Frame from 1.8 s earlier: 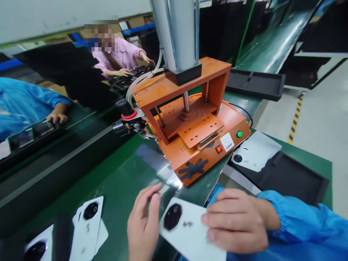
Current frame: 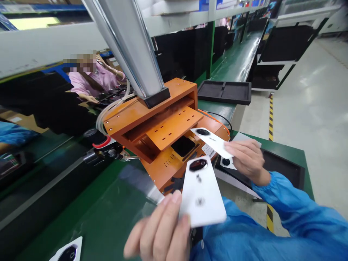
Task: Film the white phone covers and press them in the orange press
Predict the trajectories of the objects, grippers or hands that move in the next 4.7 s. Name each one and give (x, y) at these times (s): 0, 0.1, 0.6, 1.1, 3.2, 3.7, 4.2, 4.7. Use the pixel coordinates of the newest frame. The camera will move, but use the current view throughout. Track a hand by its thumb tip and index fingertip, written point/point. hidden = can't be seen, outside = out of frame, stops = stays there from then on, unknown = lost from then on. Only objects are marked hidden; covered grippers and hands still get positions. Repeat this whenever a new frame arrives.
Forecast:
white phone cover: (213, 142) (198, 141) (179, 145) (182, 145) hidden hidden hidden hidden
white phone cover: (202, 191) (211, 212) (214, 210) (205, 213) (230, 164) stops
clear plastic film sheet: hidden (152, 219) (152, 219) (152, 219) (152, 219) (137, 222) (133, 225) (134, 222)
left hand: (187, 211)/(190, 207) (194, 239)/(201, 227) (194, 214)/(201, 208) (193, 208)/(198, 209) outside/(174, 253) (135, 219)/(129, 212) (130, 224)/(132, 221) (142, 229)/(130, 212)
right hand: (231, 152)/(223, 149) (214, 148)/(205, 146) (189, 146)/(182, 146) (206, 146)/(195, 141) (185, 239)/(178, 239) (134, 212)/(126, 214) (131, 225)/(130, 225) (137, 230)/(137, 228)

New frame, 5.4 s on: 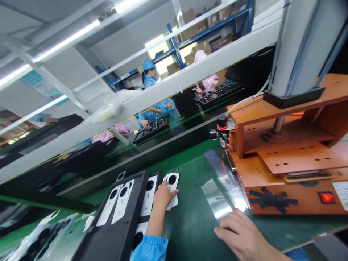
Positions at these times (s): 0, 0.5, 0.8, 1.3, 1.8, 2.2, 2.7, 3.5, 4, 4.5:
white phone cover: (171, 188) (171, 189) (181, 201) (207, 228) (205, 225) stops
left hand: (175, 190)/(166, 184) (172, 183)/(166, 179) (175, 194)/(167, 184) (203, 246)/(194, 228) (224, 259)/(211, 235) stops
right hand: (227, 231)/(219, 235) (228, 236)/(222, 242) (220, 220)/(216, 217) (204, 197)/(205, 201) (198, 209)/(198, 213) (198, 210)/(199, 215) (199, 208)/(200, 212) (199, 208)/(200, 211) (197, 211)/(198, 216) (199, 208)/(200, 212)

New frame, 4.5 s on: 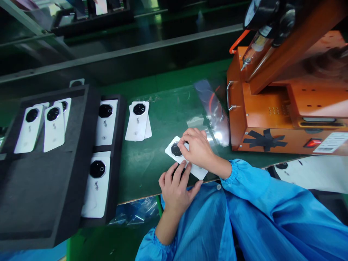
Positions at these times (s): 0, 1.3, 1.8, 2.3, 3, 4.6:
white phone cover: hidden hidden hidden outside (320, 196) (326, 203)
white phone cover: (186, 157) (190, 164) (314, 159) (344, 136) (308, 110) (301, 116)
left hand: (198, 179)/(190, 165) (194, 186)/(198, 179) (320, 139)/(304, 109) outside (249, 186)/(249, 193) (270, 195)/(273, 197)
right hand: (181, 143)/(181, 147) (205, 184)/(198, 174) outside outside (332, 120)/(310, 117) (288, 207)/(276, 191)

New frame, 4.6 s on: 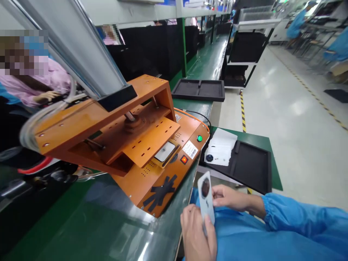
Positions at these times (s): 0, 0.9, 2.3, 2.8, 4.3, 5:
white phone cover: (206, 199) (218, 159) (213, 162) stops
clear plastic film sheet: (136, 241) (136, 241) outside outside outside hidden
left hand: (200, 220)/(204, 217) (214, 237)/(217, 223) outside outside outside outside
right hand: (218, 205)/(210, 196) (222, 159)/(223, 158) outside outside outside outside

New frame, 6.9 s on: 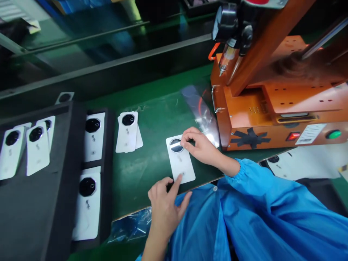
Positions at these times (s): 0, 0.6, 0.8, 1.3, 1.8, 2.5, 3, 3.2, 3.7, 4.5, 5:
white phone cover: hidden hidden hidden hidden hidden hidden outside outside (327, 187) (336, 186) (301, 176)
white phone cover: (181, 158) (181, 160) (180, 160) (180, 161) (181, 160) (280, 189) (330, 118) (316, 115) (286, 107) (283, 113) hidden
left hand: (185, 189)/(180, 174) (188, 181)/(184, 169) (189, 181)/(184, 170) (189, 181)/(185, 170) (189, 181)/(185, 169) (276, 125)/(259, 114) outside/(341, 77) (277, 146)/(274, 138) (241, 179)/(245, 182) (243, 180)/(250, 179) (241, 194)/(251, 193)
right hand: (182, 142)/(183, 145) (177, 144)/(179, 147) (178, 142)/(179, 145) (179, 142)/(180, 144) (178, 144)/(180, 142) (313, 211)/(298, 206) (340, 138)/(326, 128) (310, 120)/(298, 110) (293, 129)/(289, 111) (311, 191)/(299, 171) (299, 181)/(292, 177)

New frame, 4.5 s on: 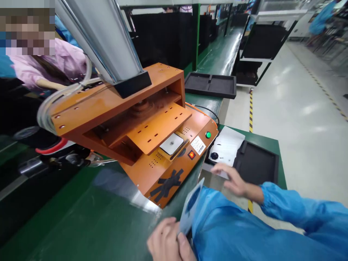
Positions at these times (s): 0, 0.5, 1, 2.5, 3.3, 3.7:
white phone cover: (190, 208) (225, 157) (216, 160) (198, 179) hidden hidden
clear plastic film sheet: hidden hidden (137, 197) (117, 239) (128, 221) (128, 221)
left hand: (181, 228)/(185, 219) (196, 235)/(200, 224) (145, 202)/(141, 193) outside/(135, 250) unknown
right hand: (220, 182)/(210, 170) (230, 157)/(228, 157) (216, 162)/(213, 157) (146, 254)/(146, 252) (166, 236)/(157, 249) (166, 235)/(157, 248)

